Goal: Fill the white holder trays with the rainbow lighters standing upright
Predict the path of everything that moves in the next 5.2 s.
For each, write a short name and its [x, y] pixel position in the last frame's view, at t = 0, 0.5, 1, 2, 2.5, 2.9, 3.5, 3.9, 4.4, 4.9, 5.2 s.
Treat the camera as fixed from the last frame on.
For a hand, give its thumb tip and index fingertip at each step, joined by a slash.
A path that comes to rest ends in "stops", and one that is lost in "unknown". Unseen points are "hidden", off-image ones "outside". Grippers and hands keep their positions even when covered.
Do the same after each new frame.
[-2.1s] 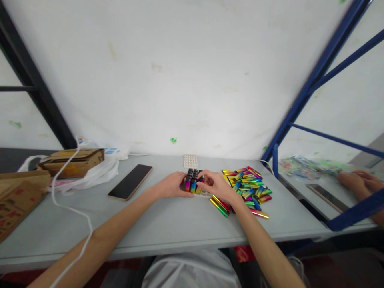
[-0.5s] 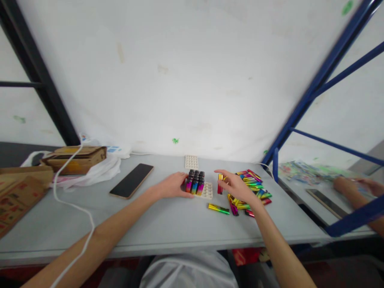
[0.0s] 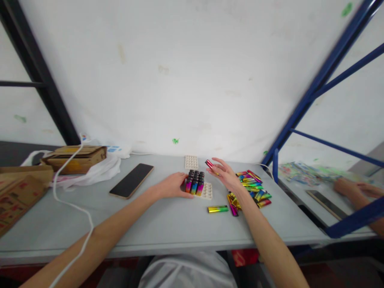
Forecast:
red and gold lighter: [212, 166] [212, 170] [216, 169] [210, 170] [208, 176] [206, 178] stops
green and gold lighter: [218, 209] [218, 209] [218, 209] [218, 209] [218, 209] [218, 209] [217, 208] [218, 185] [216, 174] stops
right hand: [213, 168]/[212, 160] [211, 170]/[209, 167] [212, 166]/[216, 175] [207, 171]/[204, 171] [204, 175]/[205, 178] [206, 183]/[205, 183] [222, 211]/[222, 206] [220, 180]/[219, 178] [212, 165]/[210, 168] [210, 171]/[215, 180] [210, 173]/[214, 180]

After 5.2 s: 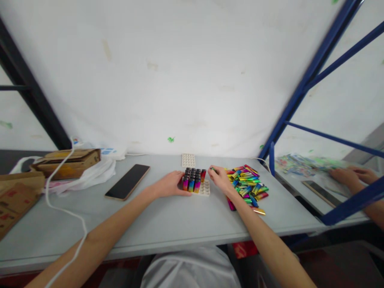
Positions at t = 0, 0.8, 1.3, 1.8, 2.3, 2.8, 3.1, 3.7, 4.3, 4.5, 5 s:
green and gold lighter: [213, 169] [206, 178] [203, 179] stops
blue and gold lighter: hidden hidden hidden hidden hidden [214, 189] [214, 189] [214, 189] [212, 196] [211, 196] [211, 190]
right hand: [207, 170]/[211, 177] [203, 171]/[202, 173] [202, 175]/[201, 173] [226, 176]/[225, 170] [222, 183]/[221, 175] [223, 180]/[219, 178] [219, 183]/[217, 180] [216, 185]/[210, 185] [217, 191]/[211, 189] [217, 192]/[212, 189] [218, 188]/[217, 184]

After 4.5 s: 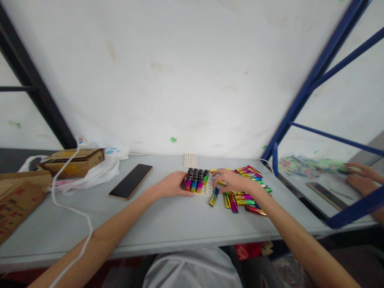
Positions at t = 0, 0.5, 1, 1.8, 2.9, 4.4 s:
blue and gold lighter: [214, 197] [214, 191] [212, 175] [215, 170] [214, 171] [204, 176]
right hand: [219, 193]/[215, 189] [220, 189]/[220, 185] [213, 169]/[210, 166] [212, 168]/[209, 173] [208, 170]/[207, 176] [216, 182]/[216, 178]

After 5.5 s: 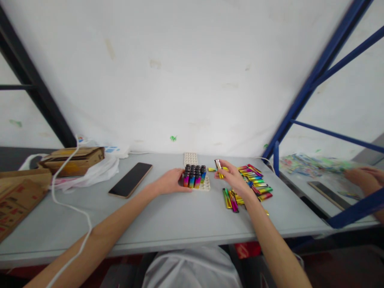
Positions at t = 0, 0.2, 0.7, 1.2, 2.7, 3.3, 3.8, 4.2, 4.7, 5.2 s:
silver and gold lighter: [218, 168] [218, 167] [220, 171] [219, 169] [203, 179] stops
blue and gold lighter: [215, 170] [215, 170] [215, 170] [215, 170] [215, 170] [214, 174] [218, 173] [221, 170] stops
right hand: [216, 168]/[215, 163] [214, 167]/[214, 170] [214, 170]/[225, 178] [213, 168]/[216, 175] [219, 179]/[216, 171] [220, 179]/[217, 175] [217, 168]/[217, 164] [218, 163]/[216, 165] [213, 167]/[218, 175] [214, 171]/[218, 178]

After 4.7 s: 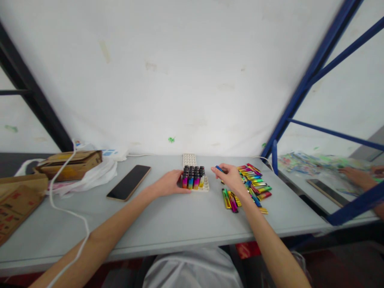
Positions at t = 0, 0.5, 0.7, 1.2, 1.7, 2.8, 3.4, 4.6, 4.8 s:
blue and gold lighter: [221, 170] [221, 171] [215, 168] [204, 179] [203, 182] [200, 185] stops
green and gold lighter: hidden hidden hidden hidden hidden [222, 178] [213, 183] [218, 167] [220, 167]
right hand: [211, 167]/[216, 176] [213, 171]/[217, 178] [209, 170]/[210, 175] [205, 180]/[205, 178] [202, 184]/[207, 186] [218, 177]/[219, 174] [212, 181]/[211, 177] [211, 167]/[210, 166] [212, 165]/[213, 171]

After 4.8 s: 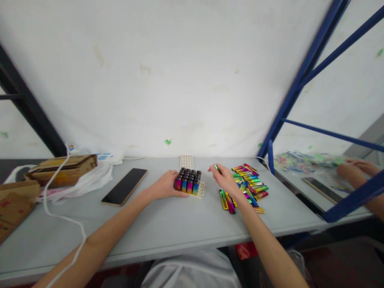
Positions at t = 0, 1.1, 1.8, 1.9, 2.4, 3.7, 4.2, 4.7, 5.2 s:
green and gold lighter: [217, 169] [206, 178] stops
green and gold lighter: [223, 200] [223, 200] [223, 200] [223, 200] [217, 193] [214, 170] [206, 178] [203, 182] [203, 183]
right hand: [209, 166]/[210, 172] [203, 175]/[209, 182] [214, 180]/[214, 178] [220, 185]/[219, 182] [213, 190]/[213, 188] [208, 167]/[210, 174] [201, 174]/[202, 176] [202, 176]/[201, 175] [202, 179]/[201, 178]

